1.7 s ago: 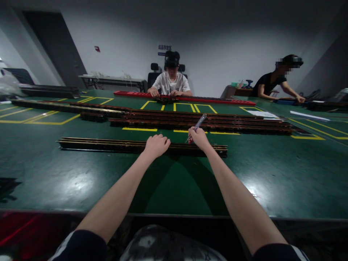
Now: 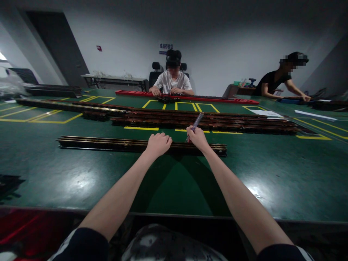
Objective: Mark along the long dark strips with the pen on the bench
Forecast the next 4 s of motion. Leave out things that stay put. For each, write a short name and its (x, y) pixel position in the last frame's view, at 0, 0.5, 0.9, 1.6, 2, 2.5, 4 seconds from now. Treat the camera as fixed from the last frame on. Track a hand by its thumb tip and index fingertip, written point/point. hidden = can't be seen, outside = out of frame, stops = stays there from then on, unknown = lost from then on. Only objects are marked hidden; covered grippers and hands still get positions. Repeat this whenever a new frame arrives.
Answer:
grey marking pen: (195, 125) (190, 125) (186, 126) (193, 127) (195, 126) stops
bundle of long dark strips with gold edges: (142, 146) (138, 145) (133, 145) stops
right hand: (186, 128)/(188, 135) (181, 128)/(182, 134) (177, 128)/(178, 135) (183, 129)/(185, 136) (185, 129)/(186, 136) (185, 129)/(187, 135) (188, 128)/(189, 136)

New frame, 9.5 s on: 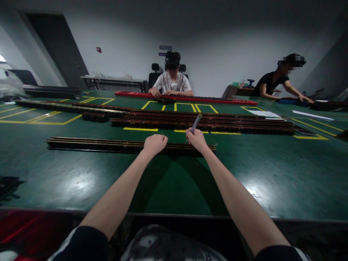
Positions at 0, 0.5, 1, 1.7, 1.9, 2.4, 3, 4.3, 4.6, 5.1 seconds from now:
bundle of long dark strips with gold edges: (131, 146) (131, 146) (126, 146) (121, 146) (121, 146) (121, 146) (118, 146) (113, 146) (110, 146) (110, 145)
left hand: (166, 137)/(164, 146) (166, 136)/(163, 147) (161, 137)/(159, 146) (157, 136)/(156, 144) (162, 136)/(161, 143) (170, 137)/(167, 146) (166, 138)/(164, 146) (160, 138)/(158, 143) (155, 138)/(156, 142) (167, 135)/(165, 143)

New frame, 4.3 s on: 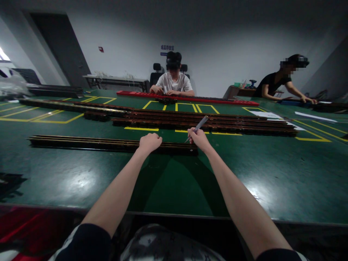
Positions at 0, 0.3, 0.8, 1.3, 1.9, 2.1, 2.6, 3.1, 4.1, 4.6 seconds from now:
grey marking pen: (197, 128) (196, 129) (196, 128) (196, 129) (197, 129) (197, 129) (198, 128) (199, 128) (202, 128) (175, 145)
bundle of long dark strips with gold edges: (114, 145) (112, 145) (111, 144) (111, 144) (111, 144) (111, 144) (107, 144) stops
left hand: (161, 137)/(159, 142) (156, 138)/(157, 142) (168, 135)/(166, 143) (169, 138)/(166, 146) (167, 138)/(165, 146) (166, 138)/(165, 146) (161, 138)/(161, 144) stops
right hand: (186, 129)/(189, 136) (183, 130)/(187, 137) (184, 131)/(187, 137) (183, 131)/(187, 137) (185, 130)/(188, 137) (186, 130)/(188, 137) (186, 129)/(189, 137) (187, 129)/(190, 136) (191, 126)/(192, 134) (168, 138)/(170, 143)

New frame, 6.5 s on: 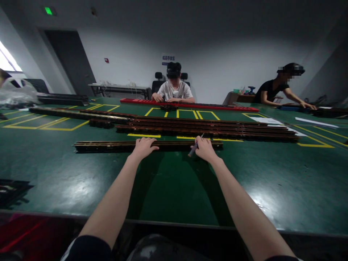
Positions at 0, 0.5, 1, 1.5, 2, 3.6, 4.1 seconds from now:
grey marking pen: (195, 147) (198, 148) (208, 149) (212, 149) (212, 140) (180, 163) (179, 163)
bundle of long dark strips with gold edges: (148, 146) (166, 147) (183, 145) (186, 141) (189, 130) (189, 138) (189, 138)
bundle of long dark strips: (13, 191) (13, 191) (13, 191) (13, 191) hidden outside (41, 169)
left hand: (158, 146)/(157, 141) (175, 148)/(174, 142) (161, 144)/(159, 139) (161, 140)/(160, 135) (164, 133)/(164, 128) (54, 172)/(28, 169) (106, 156)/(100, 156)
right hand: (192, 146)/(194, 145) (196, 148)/(197, 146) (208, 148)/(208, 146) (210, 143)/(209, 145) (211, 134)/(207, 136) (176, 158)/(177, 160) (177, 158)/(178, 159)

